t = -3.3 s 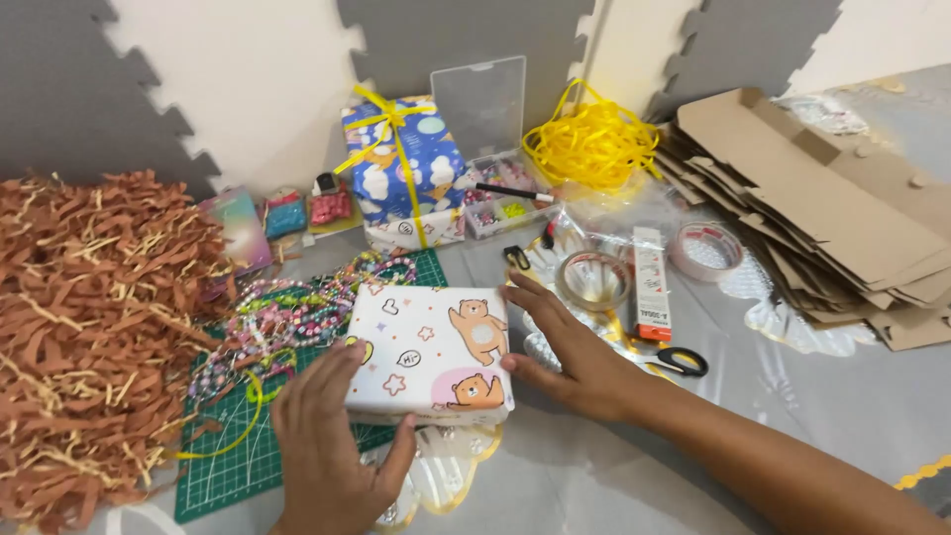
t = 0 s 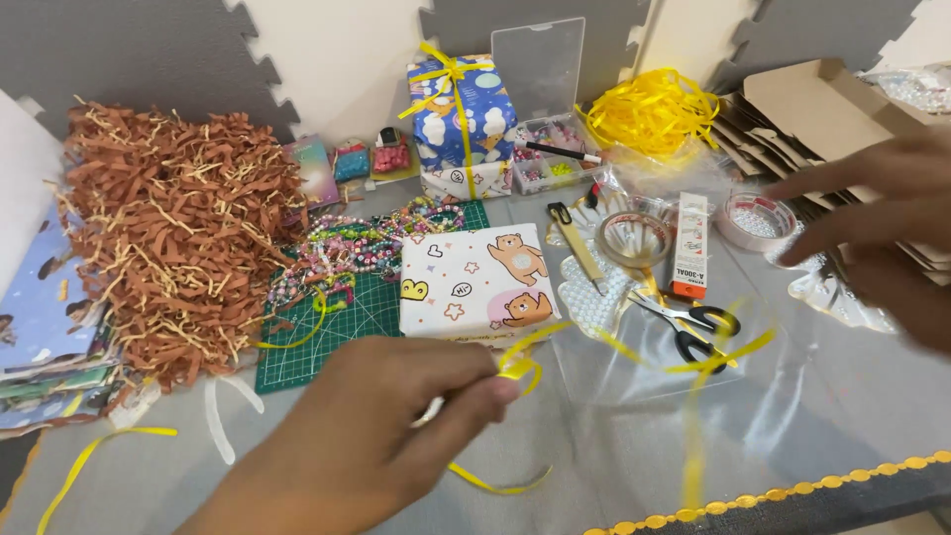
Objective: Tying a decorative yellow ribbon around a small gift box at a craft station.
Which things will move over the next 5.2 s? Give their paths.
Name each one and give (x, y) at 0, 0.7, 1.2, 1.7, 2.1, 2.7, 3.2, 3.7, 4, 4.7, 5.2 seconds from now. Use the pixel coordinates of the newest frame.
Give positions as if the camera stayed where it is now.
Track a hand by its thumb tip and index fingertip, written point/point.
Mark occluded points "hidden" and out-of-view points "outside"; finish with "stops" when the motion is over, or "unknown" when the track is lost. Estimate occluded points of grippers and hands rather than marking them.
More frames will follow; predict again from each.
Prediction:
long yellow ribbon: (609, 342) (531, 343) (550, 359) (507, 357) (501, 349) (497, 346) (493, 346) (495, 342) (494, 332) (497, 324) (506, 340)
left hand: (513, 389)/(466, 430) (361, 375)/(367, 413) (369, 379)/(381, 390) (351, 362)/(359, 380) (348, 375)/(352, 373) (310, 371)/(346, 349) (298, 362)/(314, 374) (303, 371)/(320, 354) (294, 351)/(310, 347) (288, 348)/(307, 348) (329, 366)/(309, 359)
right hand: (855, 252)/(792, 267) (700, 309)/(686, 325) (710, 324)/(745, 361) (657, 333)/(668, 349) (658, 327)/(655, 346) (656, 343)/(672, 342) (669, 333)/(661, 340) (681, 321)/(664, 315) (683, 295)/(657, 322) (686, 299)/(679, 306) (676, 312)/(675, 315)

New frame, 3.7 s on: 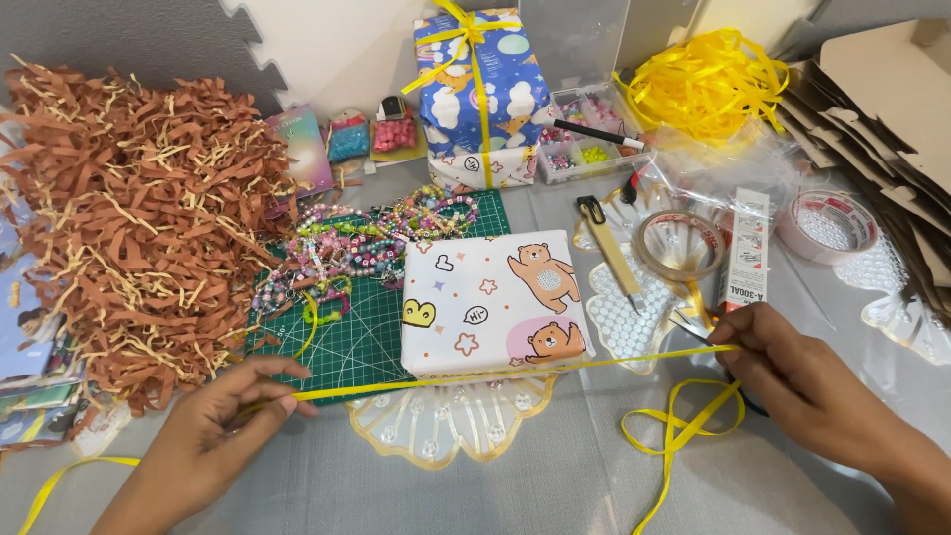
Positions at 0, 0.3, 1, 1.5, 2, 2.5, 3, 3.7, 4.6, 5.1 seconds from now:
long yellow ribbon: (513, 373) (514, 369) (519, 364) (526, 372) (522, 388) (606, 347) (610, 315) (603, 276) (529, 272) (529, 271)
left hand: (291, 401)/(312, 378) (276, 390)/(295, 384) (264, 404)/(289, 396) (321, 397)/(297, 389) (348, 404)/(316, 394) (347, 360)/(322, 351) (337, 328)/(329, 315) (373, 270)/(362, 260) (487, 283)/(477, 267) (385, 203)/(353, 162)
right hand: (734, 356)/(713, 346) (742, 329)/(704, 353) (744, 332)/(734, 338) (729, 345)/(726, 346) (697, 363)/(700, 363) (679, 318)/(697, 326) (668, 287)/(673, 293) (625, 229)/(629, 231) (512, 289)/(505, 276) (497, 274)/(493, 259)

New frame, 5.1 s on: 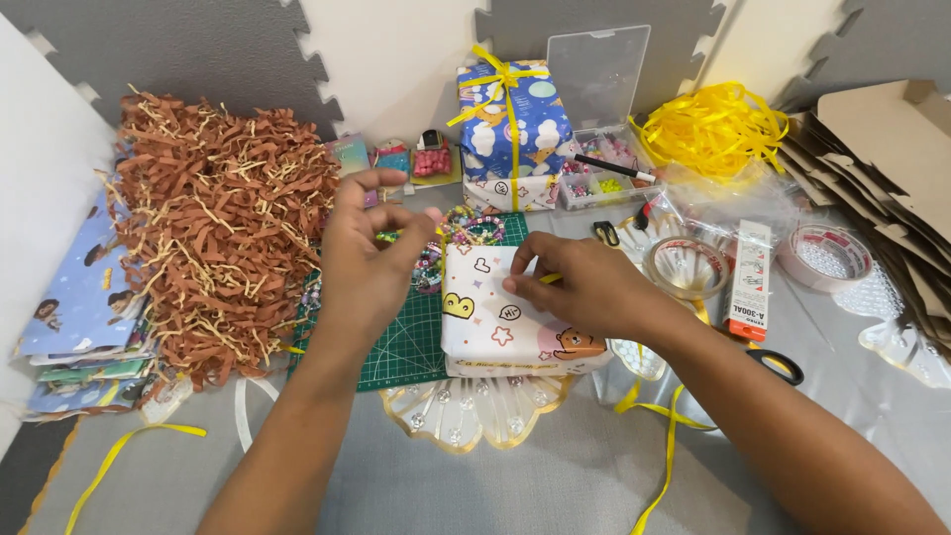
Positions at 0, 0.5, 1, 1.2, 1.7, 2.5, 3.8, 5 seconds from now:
long yellow ribbon: (548, 278) (544, 291) (425, 264) (531, 293) (531, 259) (513, 259) (517, 260) (522, 276)
left hand: (431, 214)/(406, 181) (398, 207)/(381, 175) (386, 185)/(343, 164) (500, 235)/(473, 191) (517, 266)/(512, 222) (478, 287)/(489, 302) (502, 273)/(504, 267) (524, 287)/(509, 273)
right hand: (520, 280)/(517, 268) (494, 338)/(505, 244) (499, 369)/(493, 266) (489, 324)/(503, 276) (500, 271)/(482, 285) (504, 264)/(491, 279) (521, 276)/(505, 266) (526, 267)/(520, 265)

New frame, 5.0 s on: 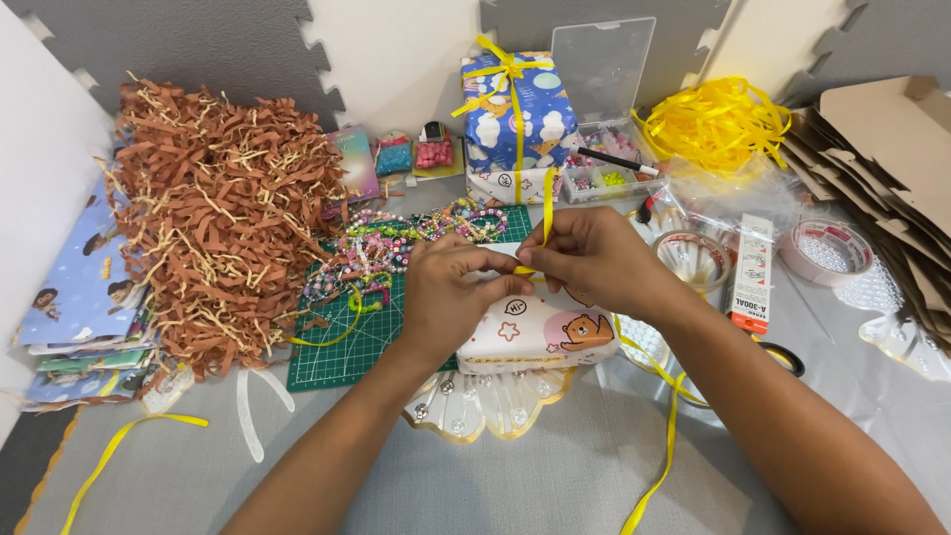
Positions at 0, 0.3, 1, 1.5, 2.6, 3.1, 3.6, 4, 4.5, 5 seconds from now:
white bear-print gift box: (533, 308) (533, 308) (533, 308) (533, 308) (533, 308) (533, 308) (533, 308) (530, 305) (551, 286) (549, 253)
long yellow ribbon: (528, 269) (526, 280) (499, 273) (502, 284) (507, 287) (502, 289) (491, 283) (491, 283) (521, 248) (550, 218)
left hand: (529, 280)/(514, 266) (526, 277)/(520, 273) (453, 232)/(481, 234) (421, 184)/(432, 202) (424, 217)/(411, 163) (454, 290)/(465, 269) (472, 226)/(478, 222) (466, 254)/(477, 248) (457, 257)/(471, 233) (493, 287)/(488, 291)
right hand: (531, 260)/(525, 258) (532, 260)/(523, 262) (501, 330)/(498, 327) (516, 360)/(491, 340) (498, 375)/(485, 342) (496, 373)/(487, 340) (495, 378)/(485, 345) (488, 356)/(489, 342) (538, 292)/(533, 296) (574, 245)/(572, 253)

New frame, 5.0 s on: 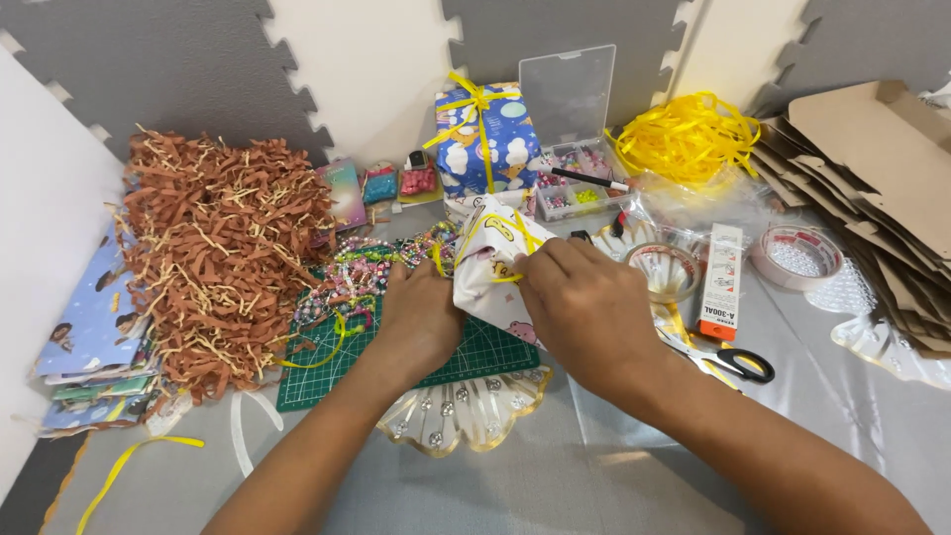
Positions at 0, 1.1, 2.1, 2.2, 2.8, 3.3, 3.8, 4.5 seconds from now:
white bear-print gift box: (513, 270) (534, 311) (489, 327) (489, 327) (489, 327) (489, 327) (477, 319) (476, 319)
long yellow ribbon: (513, 238) (518, 307) (490, 313) (491, 313) (489, 317) (487, 314) (474, 280) (480, 284)
left hand: (468, 305)/(465, 309) (431, 326)/(445, 333) (438, 304)/(421, 296) (437, 300)/(422, 294) (413, 274)/(421, 280) (421, 251)/(438, 253) (397, 251)/(415, 257) (404, 263)/(425, 271)
right hand: (525, 264)/(524, 270) (445, 316)/(442, 312) (443, 255)/(439, 263) (444, 255)/(437, 261) (427, 272)/(435, 248) (418, 280)/(443, 253) (448, 342)/(457, 258) (508, 385)/(494, 328)

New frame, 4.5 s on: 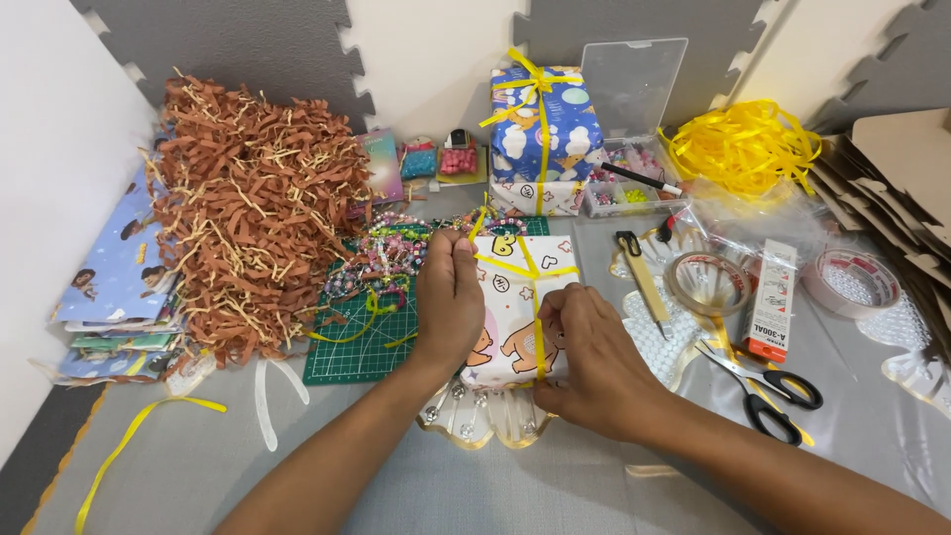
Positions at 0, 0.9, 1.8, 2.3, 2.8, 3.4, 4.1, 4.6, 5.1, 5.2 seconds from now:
left hand: (457, 246)/(477, 257) (444, 253)/(455, 244) (538, 234)/(546, 213) (533, 212)/(532, 192) (486, 225)/(492, 212) (474, 251)/(474, 255) (483, 248)/(480, 261) (484, 248)/(488, 255) (476, 251)/(483, 258) (473, 253)/(478, 260)
right hand: (550, 384)/(544, 324) (511, 270)/(502, 265) (503, 267)/(501, 253) (485, 264)/(478, 261) (491, 255)/(482, 265) (491, 248)/(486, 257) (498, 250)/(496, 237) (501, 271)/(497, 265) (498, 254)/(495, 246) (501, 250)/(498, 243)

